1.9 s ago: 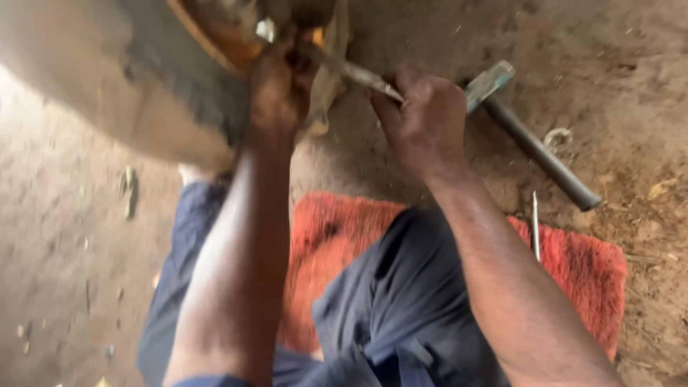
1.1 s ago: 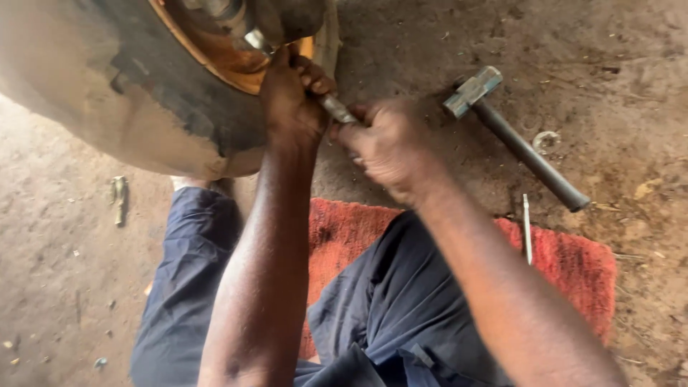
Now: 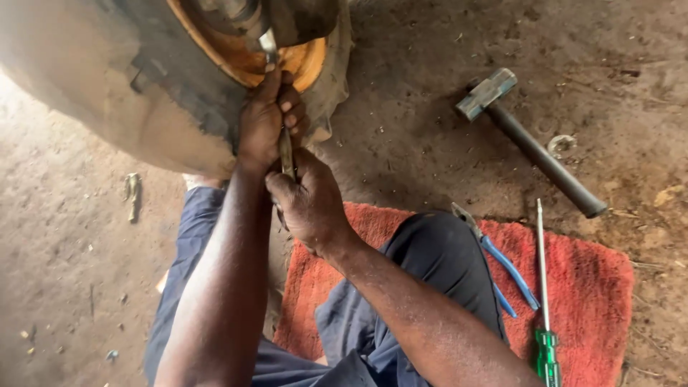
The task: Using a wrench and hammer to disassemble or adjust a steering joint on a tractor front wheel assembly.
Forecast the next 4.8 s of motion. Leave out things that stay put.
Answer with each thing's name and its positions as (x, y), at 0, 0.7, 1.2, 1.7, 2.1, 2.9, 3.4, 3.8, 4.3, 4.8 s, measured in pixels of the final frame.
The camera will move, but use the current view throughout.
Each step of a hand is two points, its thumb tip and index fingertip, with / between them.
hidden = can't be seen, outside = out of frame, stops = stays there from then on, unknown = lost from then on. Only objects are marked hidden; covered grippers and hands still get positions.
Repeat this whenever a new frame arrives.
long silver ring wrench: (285, 138) (241, 131) (310, 122) (334, 101) (358, 63) (255, 132) (339, 112) (310, 118) (348, 67) (308, 97)
left hand: (265, 65)/(286, 80) (242, 141)/(246, 128) (305, 105)/(308, 118) (292, 62)/(296, 59) (299, 47)/(300, 40) (263, 171)/(275, 162) (305, 173)/(308, 184) (300, 188)/(301, 191) (237, 160)/(227, 154) (132, 93)/(78, 55)
right hand: (266, 178)/(267, 175) (202, 177)/(223, 153) (297, 160)/(294, 163) (356, 132)/(349, 137) (384, 84)/(384, 98) (250, 184)/(252, 174) (322, 154)/(317, 168) (314, 162)/(314, 175) (391, 85)/(384, 109) (311, 149)/(312, 156)

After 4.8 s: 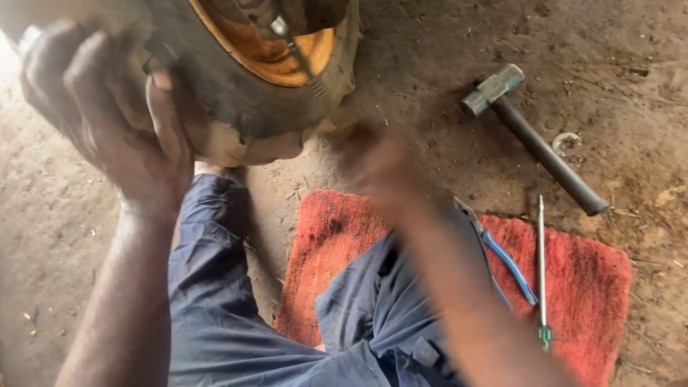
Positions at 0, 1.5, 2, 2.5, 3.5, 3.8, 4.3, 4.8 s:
long silver ring wrench: (319, 92) (328, 97) (356, 65) (361, 62) (257, 130) (279, 127) (322, 103) (332, 77)
left hand: (154, 75)/(105, 35) (132, 25)/outside (143, 35)/outside (132, 24)/outside (122, 21)/outside (112, 16)/outside (111, 11)/outside (116, 22)/outside
right hand: (319, 143)/(319, 151) (340, 117)/(330, 119) (375, 69)/(365, 87) (381, 70)/(373, 87) (247, 161)/(249, 161) (274, 157)/(269, 149) (339, 127)/(327, 117) (362, 95)/(348, 90)

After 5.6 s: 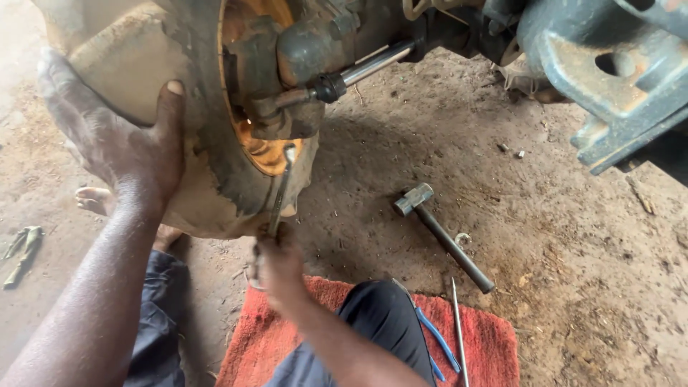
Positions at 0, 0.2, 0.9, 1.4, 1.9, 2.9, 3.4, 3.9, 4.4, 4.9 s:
long silver ring wrench: (276, 213) (286, 201) (315, 191) (330, 178) (266, 206) (320, 184) (289, 203) (253, 207) (293, 203) (323, 180)
left hand: (171, 111)/(46, 64) (174, 106)/(45, 65) (183, 109)/(61, 69) (175, 108)/(46, 66) (174, 105)/(47, 64) (178, 101)/(53, 72) (170, 107)/(44, 69) (178, 106)/(64, 70) (171, 106)/(49, 72) (173, 103)/(53, 74)
right hand: (259, 233)/(256, 230) (290, 234)/(283, 228) (331, 213)/(320, 211) (345, 198)/(334, 195) (252, 230)/(254, 233) (330, 211)/(318, 206) (286, 231)/(279, 228) (239, 235)/(241, 238) (309, 238)/(304, 234) (346, 203)/(335, 201)

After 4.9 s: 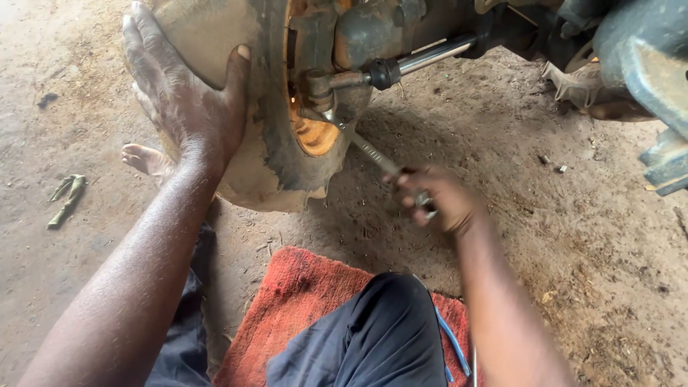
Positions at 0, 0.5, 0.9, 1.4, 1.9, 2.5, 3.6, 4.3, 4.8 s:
long silver ring wrench: (377, 158) (296, 179) (325, 199) (365, 174) (379, 153) (297, 197) (376, 161) (297, 179) (361, 223)
right hand: (399, 185)/(386, 182) (278, 205)/(277, 205) (311, 211)/(307, 210) (381, 194)/(366, 198) (402, 173)/(387, 179) (283, 201)/(276, 206) (408, 182)/(395, 194) (259, 229)/(258, 228) (354, 254)/(350, 251)

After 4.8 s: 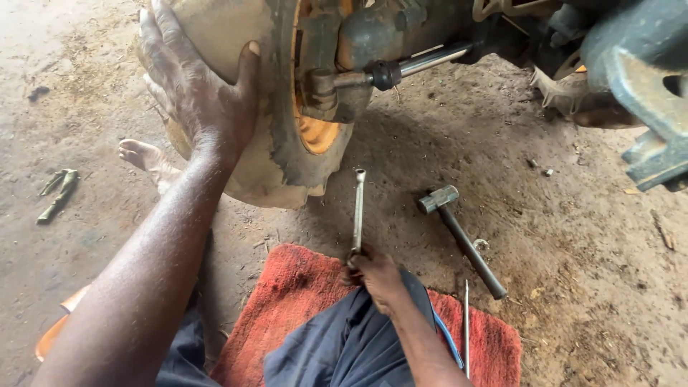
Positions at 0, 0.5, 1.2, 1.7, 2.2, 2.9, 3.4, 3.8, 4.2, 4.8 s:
long silver ring wrench: (358, 224) (350, 235) (380, 150) (371, 164) (313, 174) (366, 167) (387, 149) (361, 165) (345, 171) (319, 190)
left hand: (255, 52)/(152, 2) (249, 56)/(149, 3) (254, 60)/(162, 15) (254, 56)/(162, 13) (251, 54)/(157, 14) (244, 60)/(147, 15) (244, 61)/(150, 15) (241, 60)/(144, 12) (243, 62)/(150, 13) (241, 56)/(149, 12)
right hand: (351, 254)/(347, 251) (359, 248)/(354, 253) (399, 159)/(391, 163) (382, 183)/(375, 181) (293, 197)/(294, 195) (373, 188)/(365, 181) (402, 163)/(389, 162) (368, 189)/(359, 181) (348, 194)/(339, 182) (312, 210)/(309, 207)

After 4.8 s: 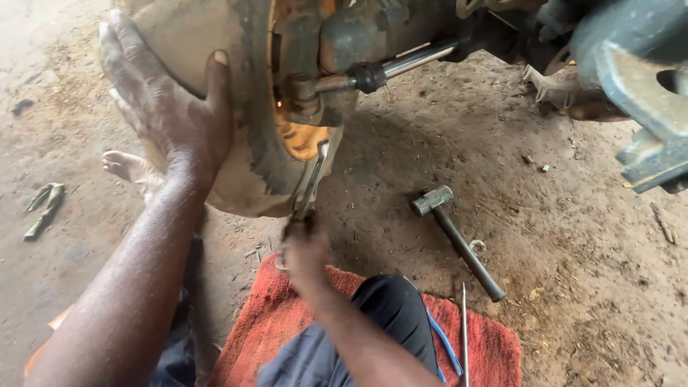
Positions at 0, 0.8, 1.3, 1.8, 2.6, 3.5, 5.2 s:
long silver ring wrench: (305, 201) (297, 187) (317, 206) (363, 171) (281, 199) (369, 164) (320, 265)
left hand: (218, 69)/(118, 27) (221, 73)/(125, 27) (221, 73)/(123, 31) (226, 67)/(124, 28) (226, 74)/(130, 31) (227, 75)/(131, 32) (233, 67)/(160, 48)
right hand: (299, 222)/(296, 219) (281, 214)/(281, 217) (304, 222)/(301, 223) (383, 194)/(371, 193) (251, 229)/(247, 235) (405, 185)/(394, 196) (316, 119)/(319, 120)

